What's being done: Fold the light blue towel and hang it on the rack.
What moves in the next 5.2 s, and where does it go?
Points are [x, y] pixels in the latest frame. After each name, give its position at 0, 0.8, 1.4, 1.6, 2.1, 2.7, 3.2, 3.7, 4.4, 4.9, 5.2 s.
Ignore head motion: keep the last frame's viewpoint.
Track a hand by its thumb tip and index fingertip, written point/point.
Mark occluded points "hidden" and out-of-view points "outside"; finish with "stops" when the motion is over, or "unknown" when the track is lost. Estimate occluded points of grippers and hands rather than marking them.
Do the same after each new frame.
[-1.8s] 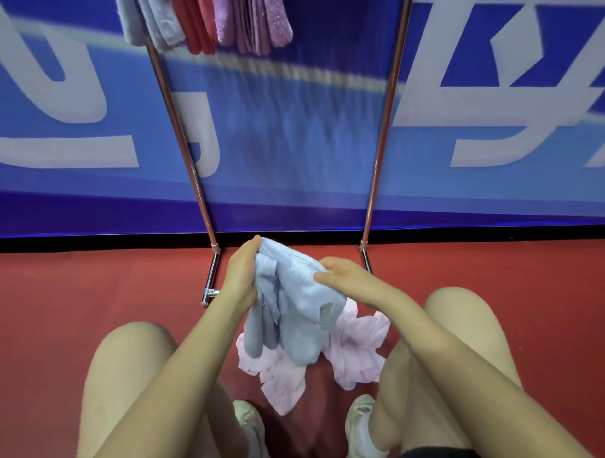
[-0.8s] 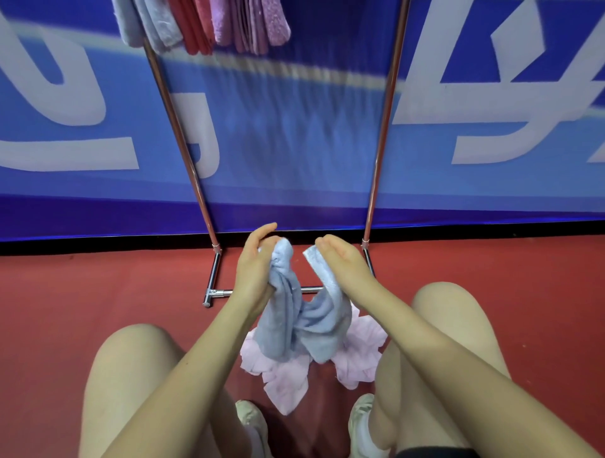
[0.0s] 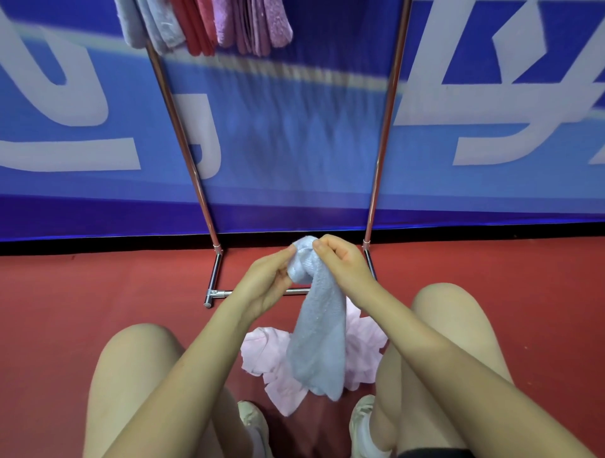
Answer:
light blue towel: [318, 321] [304, 308] [317, 317] [309, 309] [313, 326] [310, 307] [313, 318] [318, 311] [277, 326] [282, 301] [289, 295]
left hand: [296, 249]/[310, 247] [300, 254]/[300, 262] [295, 249]/[307, 257] [295, 253]/[311, 256] [296, 253]/[314, 254] [304, 252]/[311, 250] [303, 243]/[308, 251] [311, 254]/[319, 252] [227, 230]/[234, 236] [196, 242]/[204, 241] [188, 245]/[194, 245]
right hand: [313, 242]/[316, 259] [310, 242]/[308, 255] [297, 248]/[299, 261] [298, 250]/[299, 264] [304, 245]/[303, 256] [302, 246]/[306, 261] [307, 242]/[311, 259] [312, 243]/[317, 260] [315, 350]/[331, 345] [355, 286]/[363, 279] [363, 272]/[371, 282]

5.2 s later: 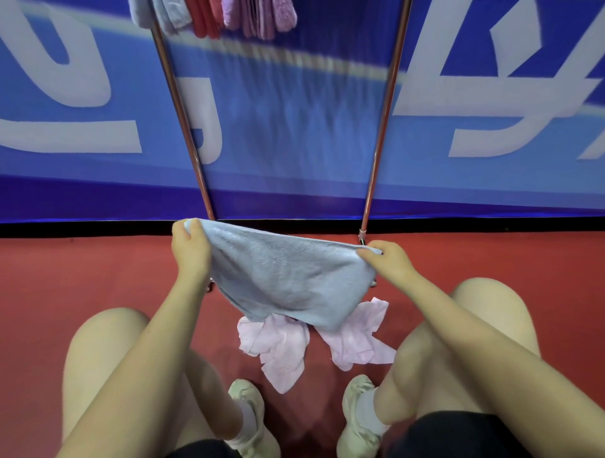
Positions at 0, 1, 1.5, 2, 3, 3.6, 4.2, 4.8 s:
light blue towel: [288, 272] [294, 273] [297, 283] [297, 280] [299, 270] [290, 270] [288, 258] [302, 273]
left hand: [192, 222]/[197, 223] [283, 226]/[295, 232] [295, 224]/[299, 232] [287, 233]/[290, 239] [278, 214]/[286, 218] [279, 208]/[291, 210] [253, 204]/[262, 216] [284, 210]/[295, 219]
right hand: [359, 252]/[367, 262] [305, 230]/[296, 231] [295, 231]/[296, 225] [296, 230]/[299, 232] [303, 232]/[310, 235] [308, 246]/[312, 230] [322, 231]/[336, 231] [301, 220]/[291, 208]

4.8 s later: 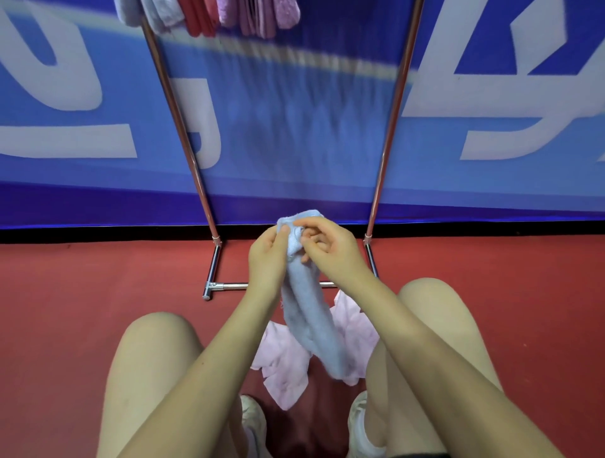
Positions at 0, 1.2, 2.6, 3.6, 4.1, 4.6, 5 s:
light blue towel: [307, 297] [303, 255] [361, 41] [323, 17] [320, 18] [316, 23] [308, 22]
left hand: [286, 227]/[299, 236] [287, 198]/[299, 200] outside outside outside outside outside
right hand: [306, 239]/[294, 226] [312, 232]/[311, 220] outside outside outside outside outside

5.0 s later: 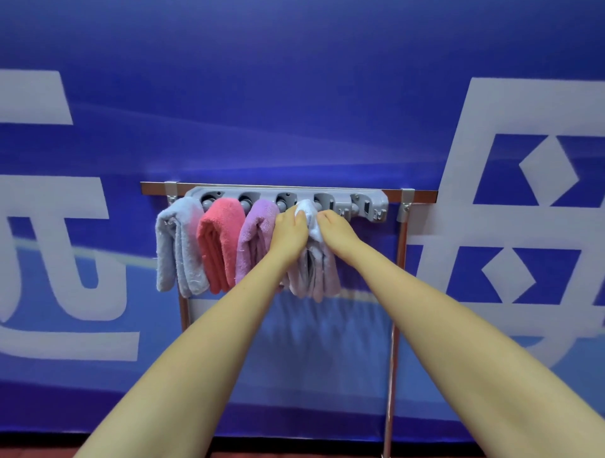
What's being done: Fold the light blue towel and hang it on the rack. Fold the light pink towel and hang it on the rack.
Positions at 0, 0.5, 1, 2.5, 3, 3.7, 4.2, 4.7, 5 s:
left hand: [298, 215]/[311, 216] [275, 249]/[297, 251] outside outside outside outside outside outside outside
right hand: [319, 216]/[312, 223] [339, 251]/[329, 260] outside outside outside outside outside outside outside

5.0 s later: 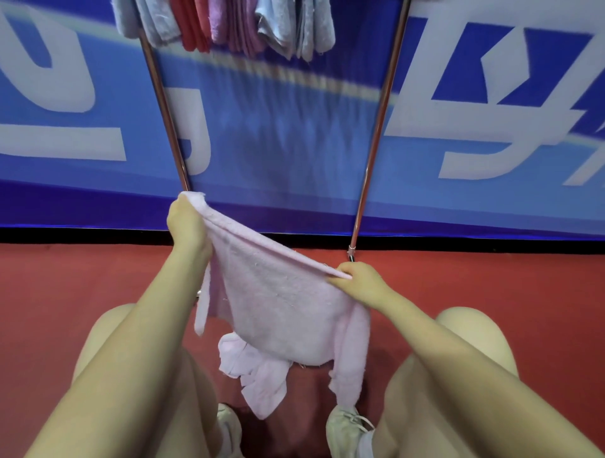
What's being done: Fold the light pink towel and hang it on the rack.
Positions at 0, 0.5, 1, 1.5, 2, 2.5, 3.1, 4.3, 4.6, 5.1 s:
light pink towel: [282, 297] [319, 300] [272, 286] [257, 294] [288, 298] [273, 285] [295, 295] [294, 272] [295, 273] [304, 278]
left hand: [192, 201]/[194, 204] [325, 245]/[322, 267] [226, 203]/[232, 204] [198, 227]/[201, 234] [244, 237]/[254, 244] [261, 228]/[265, 238] [266, 232]/[271, 234] [284, 221]/[296, 223] [285, 216]/[293, 227] [289, 217]/[293, 229]
right hand: [328, 278]/[341, 286] [320, 237]/[313, 245] [301, 287]/[309, 294] [323, 258]/[313, 237] [298, 253]/[296, 257] [301, 232]/[302, 245] [296, 250]/[287, 250] [287, 226]/[289, 218] [289, 225]/[294, 236] [304, 214]/[301, 223]

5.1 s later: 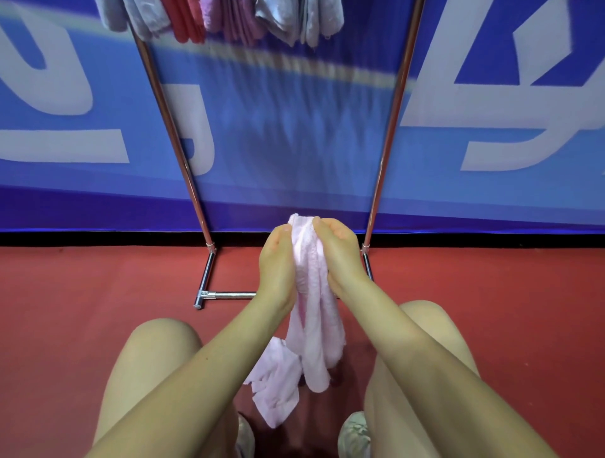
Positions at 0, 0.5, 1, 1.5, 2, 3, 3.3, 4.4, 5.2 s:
light pink towel: [312, 302] [298, 287] [271, 310] [282, 292] [284, 286] [292, 283] [288, 293] [300, 284] [300, 291]
left hand: [295, 225]/[300, 239] [281, 214]/[291, 221] [213, 212]/[222, 219] [185, 219]/[196, 228] [193, 233]/[201, 237] [201, 221]/[210, 232] [201, 224]/[211, 234] [289, 229]/[298, 237] [304, 234]/[315, 242]
right hand: [312, 222]/[308, 231] [298, 235]/[300, 238] [325, 330]/[332, 323] [381, 265]/[373, 258] [377, 251]/[372, 249] [372, 263]/[390, 268] [371, 256]/[385, 260] [313, 235]/[306, 230] [302, 227]/[304, 228]

